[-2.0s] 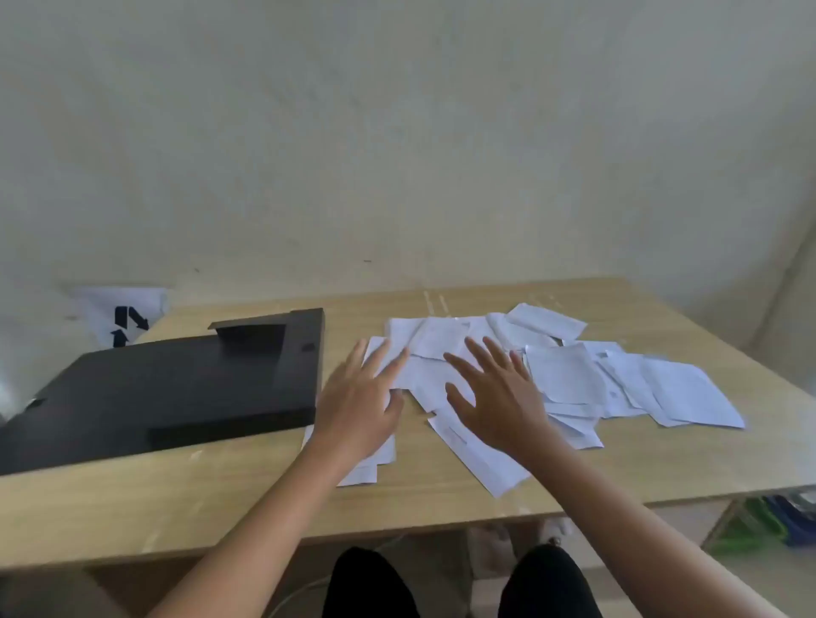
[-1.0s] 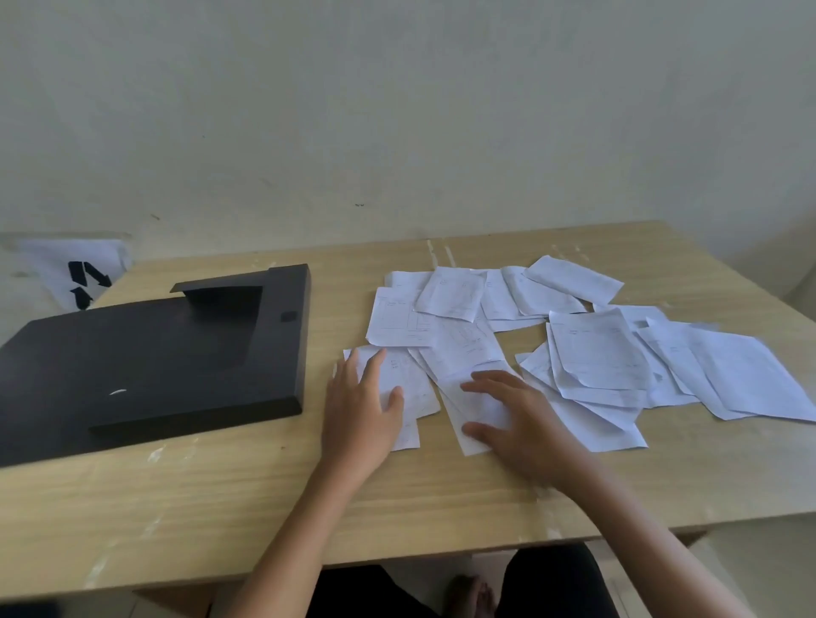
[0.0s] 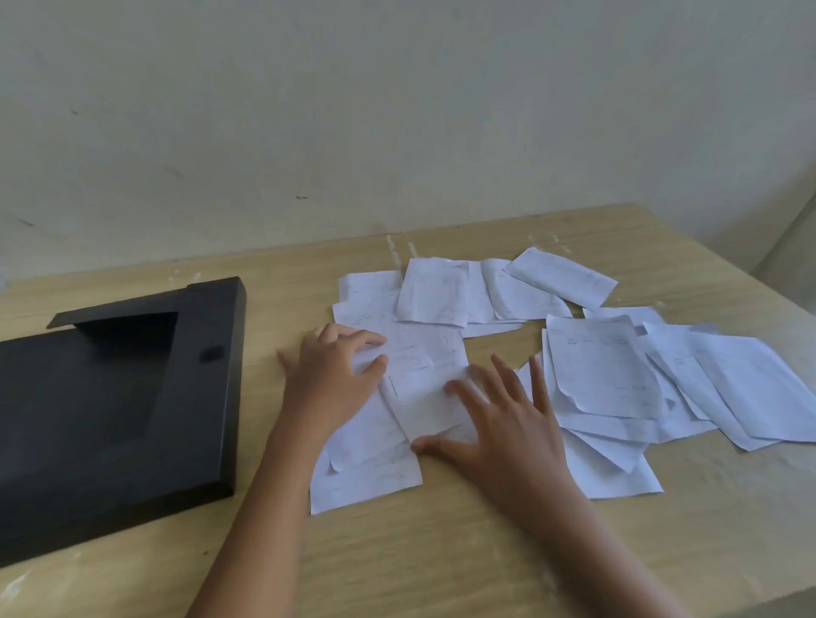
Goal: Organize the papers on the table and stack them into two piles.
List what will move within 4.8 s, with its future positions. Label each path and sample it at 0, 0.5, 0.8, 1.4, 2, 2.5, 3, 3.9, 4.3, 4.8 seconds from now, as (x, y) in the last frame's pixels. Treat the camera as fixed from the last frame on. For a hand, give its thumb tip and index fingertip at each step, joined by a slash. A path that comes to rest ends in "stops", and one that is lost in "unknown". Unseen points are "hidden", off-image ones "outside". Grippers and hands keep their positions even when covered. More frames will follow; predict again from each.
bunch of white paper slips: (398, 395) (388, 387) (391, 385) (401, 364) (403, 367) (410, 371) (398, 367) (335, 346) (348, 359) (357, 363)
left hand: (383, 351)/(382, 338) (394, 405)/(349, 324) (386, 371)/(344, 308) (367, 358)/(335, 314) (362, 338)/(331, 329) (374, 355)/(348, 332) (380, 350)/(362, 312) (313, 336)/(278, 303) (341, 339)/(310, 348) (351, 301)/(336, 285)
right hand: (415, 436)/(448, 391) (485, 317)/(479, 344) (471, 322)/(468, 327) (432, 338)/(430, 334) (430, 341)/(434, 327) (442, 349)/(474, 367) (418, 351)/(435, 364) (370, 386)/(408, 374) (388, 352)/(400, 341) (378, 414)/(384, 328)

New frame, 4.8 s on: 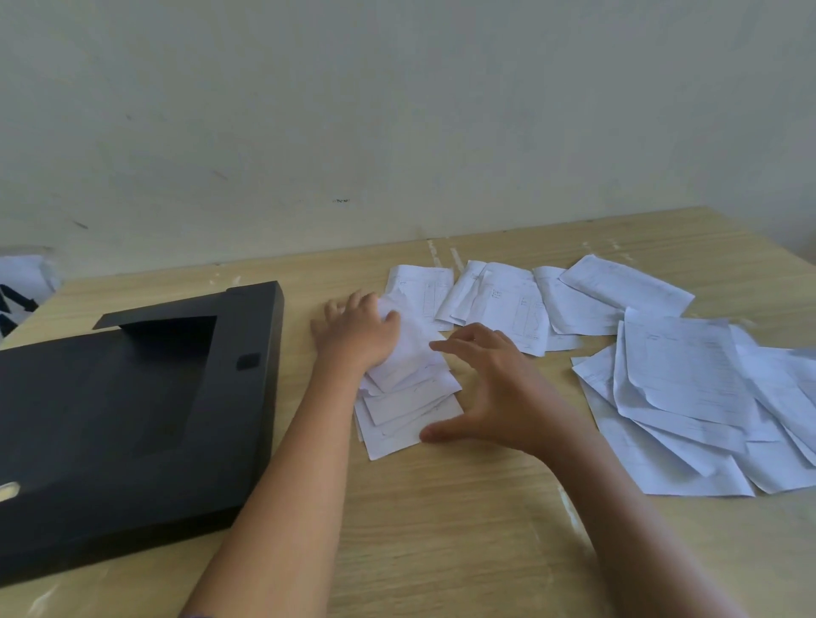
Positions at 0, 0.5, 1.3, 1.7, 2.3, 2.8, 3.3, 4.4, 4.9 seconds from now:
bunch of white paper slips: (402, 380) (424, 354) stops
bunch of white paper slips: (529, 303) (529, 303) (540, 305) (534, 305) (533, 322) (534, 320) (532, 326) (541, 309) (528, 278)
left hand: (391, 309)/(375, 291) (417, 299)/(396, 282) (507, 309)/(473, 303) (493, 299)/(447, 304) (478, 293)/(460, 316) (496, 287)/(460, 297) (496, 301)/(490, 289) (529, 302)/(498, 263) (522, 262)/(483, 259)
right hand: (422, 437)/(429, 339) (497, 333)/(507, 313) (582, 304)/(598, 288) (560, 296)/(592, 289) (585, 287)/(585, 292) (573, 304)/(587, 302) (582, 307)/(588, 324) (551, 307)/(571, 287) (550, 255)/(546, 265)

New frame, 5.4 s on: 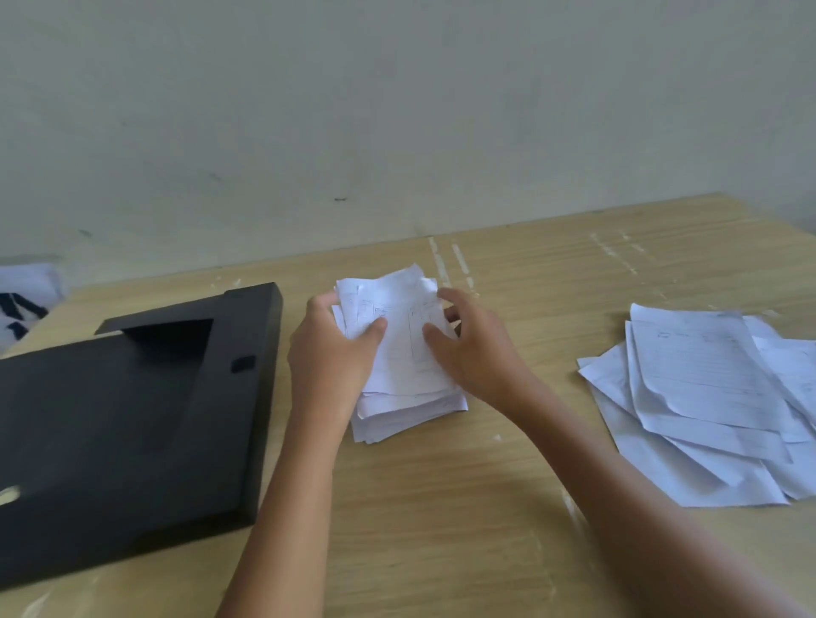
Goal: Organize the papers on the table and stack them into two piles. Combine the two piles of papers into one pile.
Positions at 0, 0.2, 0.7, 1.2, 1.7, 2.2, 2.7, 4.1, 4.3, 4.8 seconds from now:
bunch of white paper slips: (398, 338) (398, 354) (395, 364) stops
bunch of white paper slips: (701, 395) (701, 395) (701, 395) outside outside outside outside outside outside outside
left hand: (382, 314)/(339, 293) (379, 331)/(344, 325) (619, 386)/(574, 352) (697, 399)/(627, 353) (698, 393)/(626, 394) (657, 408)/(625, 388) (803, 447)/(686, 389) (747, 328)/(707, 319) (727, 385)/(648, 366) (741, 403)/(725, 405)
right hand: (429, 323)/(434, 293) (422, 338)/(432, 313) (698, 365)/(683, 349) outside outside outside outside outside outside outside

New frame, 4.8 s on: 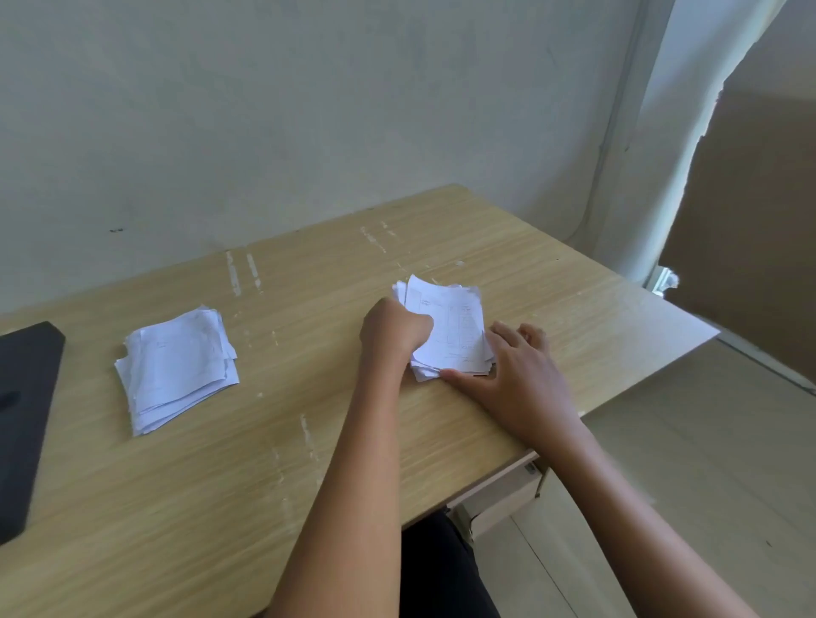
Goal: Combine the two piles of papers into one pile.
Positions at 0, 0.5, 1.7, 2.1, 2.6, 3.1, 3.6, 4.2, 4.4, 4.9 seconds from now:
bunch of white paper slips: (446, 327) (463, 301) (156, 343) (172, 366) (180, 359) (177, 352) (141, 303) (150, 310) (160, 310) (145, 314)
left hand: (417, 323)/(412, 328) (438, 309)/(432, 267) (118, 355)/(112, 335) (114, 363)/(102, 403) (163, 368)/(125, 372) (148, 366)/(139, 346) (127, 334)/(102, 318) (136, 333)/(110, 315) (144, 342)/(124, 329) (96, 307)/(23, 261)
right hand: (444, 369)/(482, 346) (447, 366)/(476, 330) (192, 326)/(197, 313) (209, 327)/(233, 336) (206, 352)/(233, 355) (204, 349)/(234, 342) (166, 307)/(170, 289) (167, 315)/(177, 303) (177, 319)/(186, 309) (180, 328)/(181, 319)

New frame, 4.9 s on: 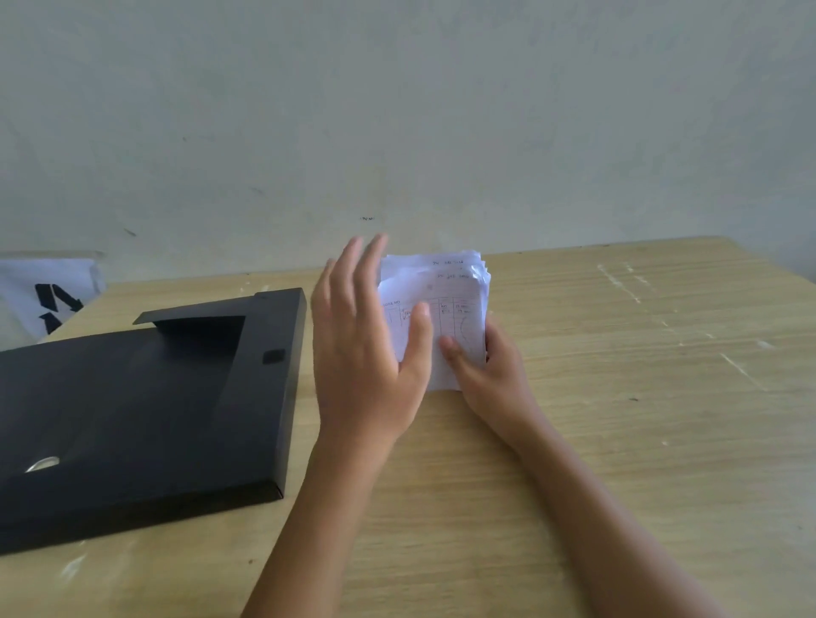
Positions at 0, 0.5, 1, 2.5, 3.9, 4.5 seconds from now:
bunch of white paper slips: (436, 316) (465, 302) (435, 334) (448, 311) (425, 327) (431, 327)
left hand: (418, 301)/(375, 239) (492, 294)/(456, 262) (414, 306)/(353, 264) (404, 322)/(425, 315) (387, 320)/(345, 294) (393, 338)/(370, 322)
right hand: (445, 336)/(446, 326) (446, 343)/(445, 315) (444, 331)/(445, 326) (449, 330)/(442, 314) (466, 315)/(473, 309) (463, 330)/(480, 348)

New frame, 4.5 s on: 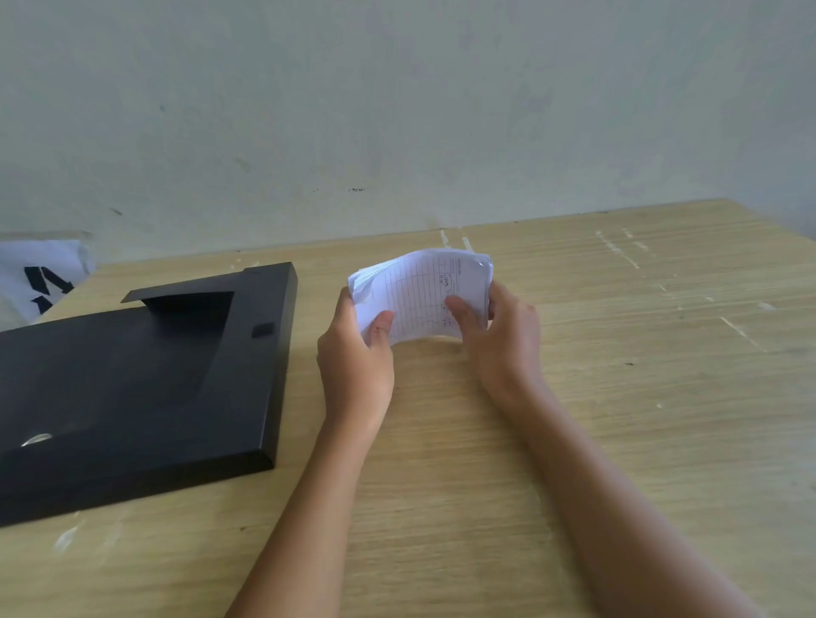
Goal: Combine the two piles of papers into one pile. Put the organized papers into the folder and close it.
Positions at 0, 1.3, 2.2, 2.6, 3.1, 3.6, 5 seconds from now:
bunch of white paper slips: (421, 296) (410, 321) (422, 296) (420, 307) (422, 307) (405, 290) (168, 316)
left hand: (382, 307)/(358, 292) (387, 319)/(382, 311) (375, 300)/(372, 288) (377, 316)/(356, 298) (381, 301)/(400, 282) (377, 305)/(373, 290) (119, 353)/(144, 325)
right hand: (454, 298)/(471, 316) (441, 295)/(435, 294) (455, 279)/(454, 273) (442, 310)/(450, 310) (424, 305)/(451, 287) (431, 306)/(427, 304) (263, 365)/(262, 356)

